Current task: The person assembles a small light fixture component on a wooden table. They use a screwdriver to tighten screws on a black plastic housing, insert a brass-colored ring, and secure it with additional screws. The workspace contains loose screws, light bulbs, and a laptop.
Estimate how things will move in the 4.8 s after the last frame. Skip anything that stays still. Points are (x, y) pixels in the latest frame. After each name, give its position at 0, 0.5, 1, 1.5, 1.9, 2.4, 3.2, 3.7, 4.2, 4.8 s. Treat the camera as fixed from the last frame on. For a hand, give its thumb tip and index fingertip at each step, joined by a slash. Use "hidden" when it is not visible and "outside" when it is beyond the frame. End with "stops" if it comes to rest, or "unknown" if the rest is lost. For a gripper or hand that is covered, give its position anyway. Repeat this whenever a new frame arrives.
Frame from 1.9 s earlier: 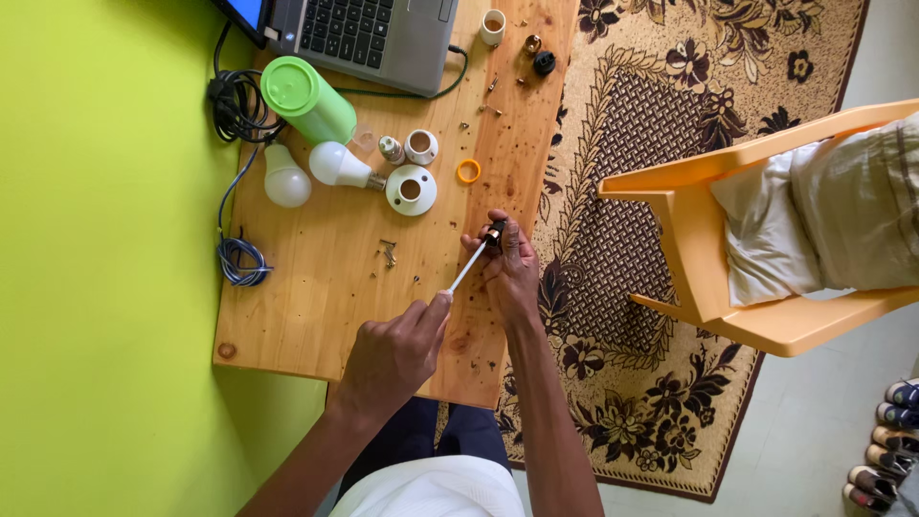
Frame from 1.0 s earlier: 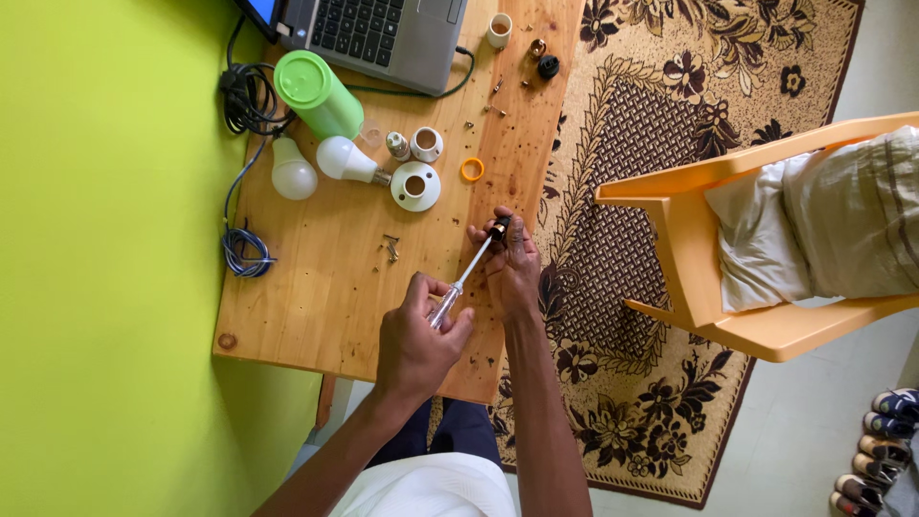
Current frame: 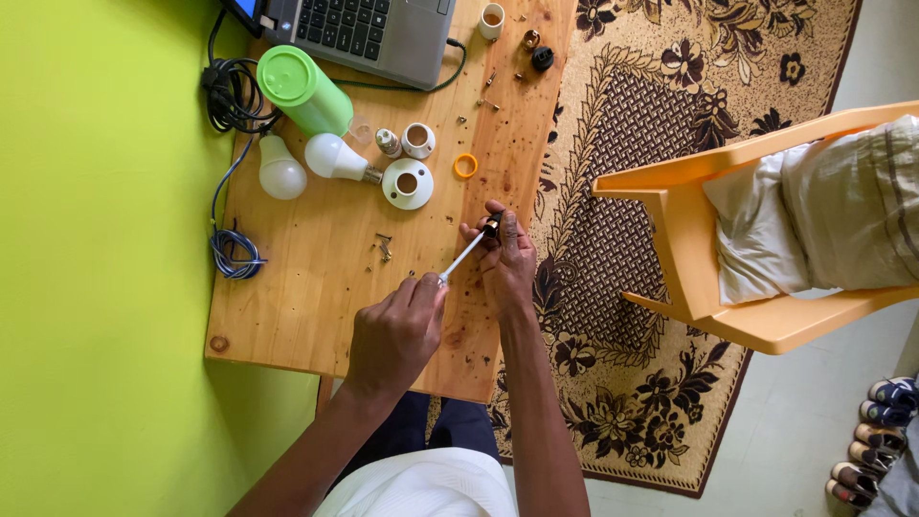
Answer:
left hand: (445, 293)/(432, 285) (452, 293)/(437, 284) (437, 271)/(426, 300) (440, 290)/(427, 289) (439, 277)/(426, 284) (443, 282)/(424, 273) (448, 285)/(429, 282) (443, 280)/(415, 276) (440, 273)/(423, 280) (441, 264)/(424, 291)

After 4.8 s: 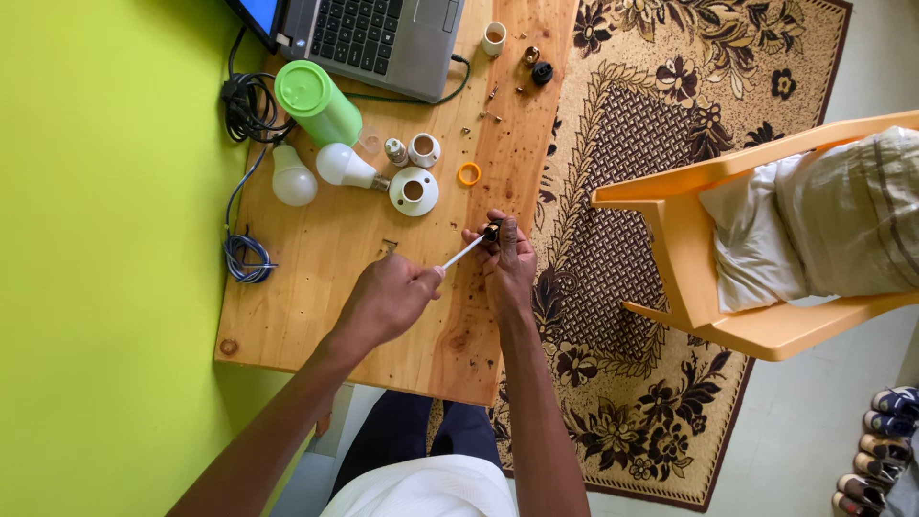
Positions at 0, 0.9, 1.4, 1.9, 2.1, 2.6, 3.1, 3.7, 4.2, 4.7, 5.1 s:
clear-handled screwdriver: (445, 266) (503, 218) (470, 250) (461, 279) stops
left hand: (443, 268)/(427, 295) (499, 243)/(488, 226) (462, 282)/(453, 263) (447, 306)/(449, 283) (447, 300)/(448, 280) stops

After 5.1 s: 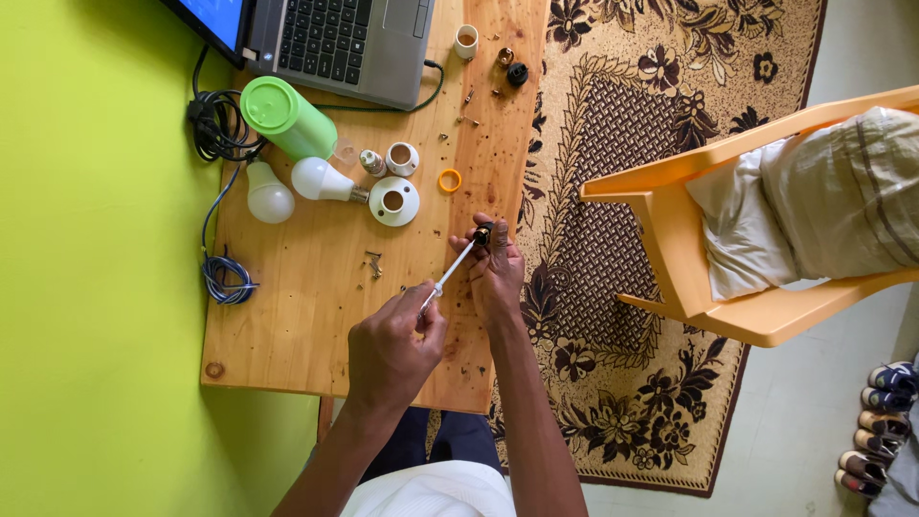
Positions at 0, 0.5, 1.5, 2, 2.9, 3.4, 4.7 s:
clear-handled screwdriver: (442, 280) (435, 279) (425, 273) (425, 271) (425, 267) (418, 275) (424, 257)
black plastic socket housing: (481, 237) (479, 238) (477, 237) (477, 235) (479, 235) (478, 236) (468, 270)
left hand: (432, 304)/(430, 282) (426, 298)/(427, 286) (426, 292)/(403, 274) (429, 293)/(405, 274) (421, 281)/(406, 276) (423, 288)/(401, 305) (422, 283)/(408, 264)
right hand: (505, 226)/(477, 220) (501, 225)/(476, 220) (497, 224)/(472, 219) (498, 223)/(474, 218) (500, 223)/(475, 218) (499, 222)/(474, 216) (468, 248)/(479, 255)

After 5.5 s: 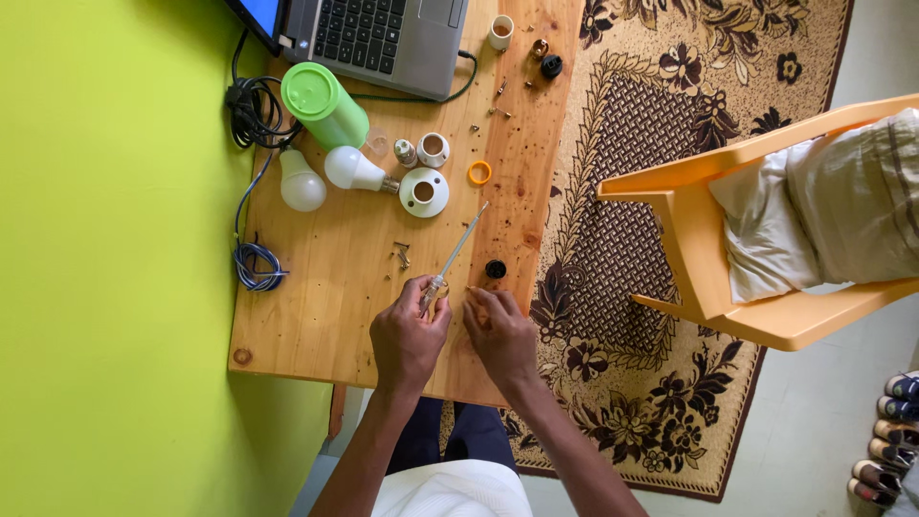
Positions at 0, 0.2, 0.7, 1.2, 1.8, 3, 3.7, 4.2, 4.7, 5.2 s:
clear-handled screwdriver: (444, 267) (445, 267) (448, 271) (450, 277) (452, 286) (428, 290) (351, 217) stops
brass-colored ring: (439, 290) (439, 290) (443, 294) (446, 300) (449, 309) (459, 325) (464, 326) (468, 319) (474, 321) (473, 328)
left hand: (442, 294)/(430, 279) (442, 296)/(429, 280) (443, 299)/(433, 286) (449, 306)/(435, 290) (451, 312)/(436, 301) (443, 311)/(449, 301) (454, 326)/(475, 315) (453, 318)/(466, 311) (458, 319)/(470, 313) (458, 320)/(477, 318)
right hand: (465, 307)/(476, 292) (465, 294)/(471, 284) (466, 302)/(462, 291) (468, 303)/(468, 296) (456, 309)/(460, 298) (464, 327)/(469, 314) (465, 327)/(462, 314) (475, 327)/(474, 319) (483, 326)/(480, 311) (484, 333)/(479, 318)

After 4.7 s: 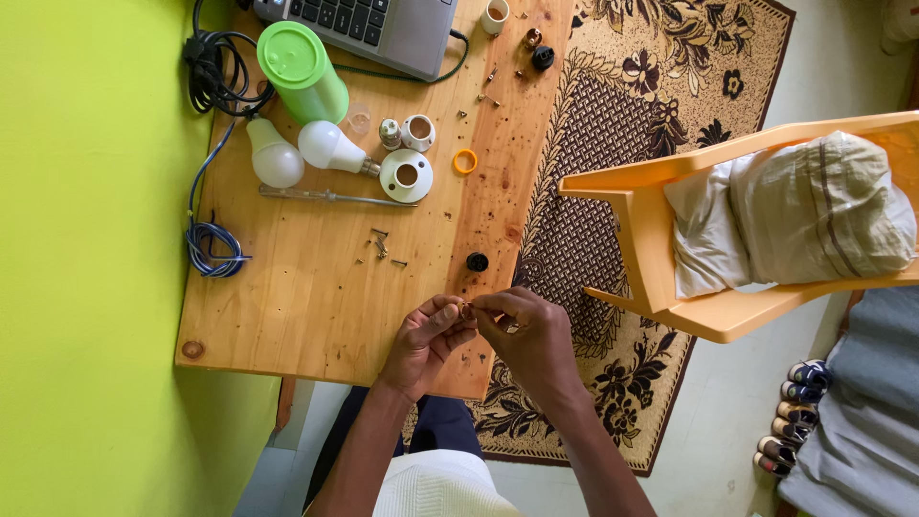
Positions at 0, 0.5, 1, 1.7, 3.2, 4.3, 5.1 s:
brass-colored ring: (467, 312) (467, 319) (466, 318) (468, 317) (476, 304) (455, 303) (460, 291)
left hand: (449, 309)/(460, 304) (451, 311)/(467, 309) (449, 307)/(463, 317) (453, 310)/(470, 310) (429, 296)/(437, 291) (435, 302)/(441, 292) (441, 288)/(447, 278)
right hand: (479, 318)/(476, 302) (480, 325)/(475, 310) (480, 320)/(478, 311) (481, 321)/(478, 311) (471, 318)/(483, 296) (446, 315)/(464, 302) (454, 304)/(466, 290)

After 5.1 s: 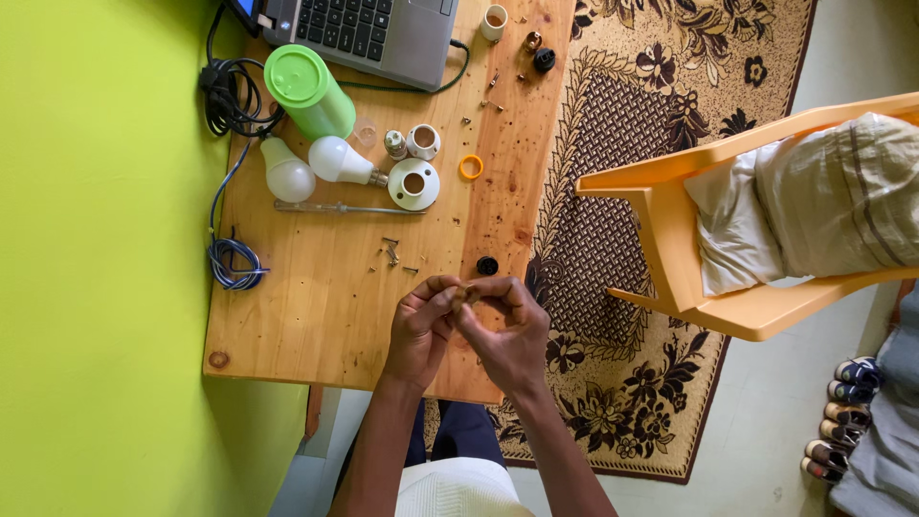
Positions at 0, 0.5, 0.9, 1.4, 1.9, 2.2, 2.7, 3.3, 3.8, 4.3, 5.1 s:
brass-colored ring: (467, 294) (475, 291) (477, 281) (477, 277) (463, 282) (461, 285) (448, 289) (459, 298) stops
left hand: (449, 292)/(455, 281) (376, 247)/(371, 242) (391, 215)/(382, 209) (393, 230)/(387, 234) (446, 282)/(445, 284) (457, 290)/(455, 282) (452, 297)/(446, 290) (473, 313)/(463, 300) (474, 317)/(462, 302) (475, 318)/(461, 309) (474, 326)/(465, 309)
right hand: (461, 307)/(473, 293) (467, 299)/(482, 292) (469, 286)/(484, 281) (468, 282)/(488, 280) (451, 291)/(472, 282) (446, 292)/(468, 288) (438, 298)/(455, 279) (441, 307)/(466, 288) (446, 308)/(463, 292) (446, 310)/(463, 293) (444, 317)/(464, 296)

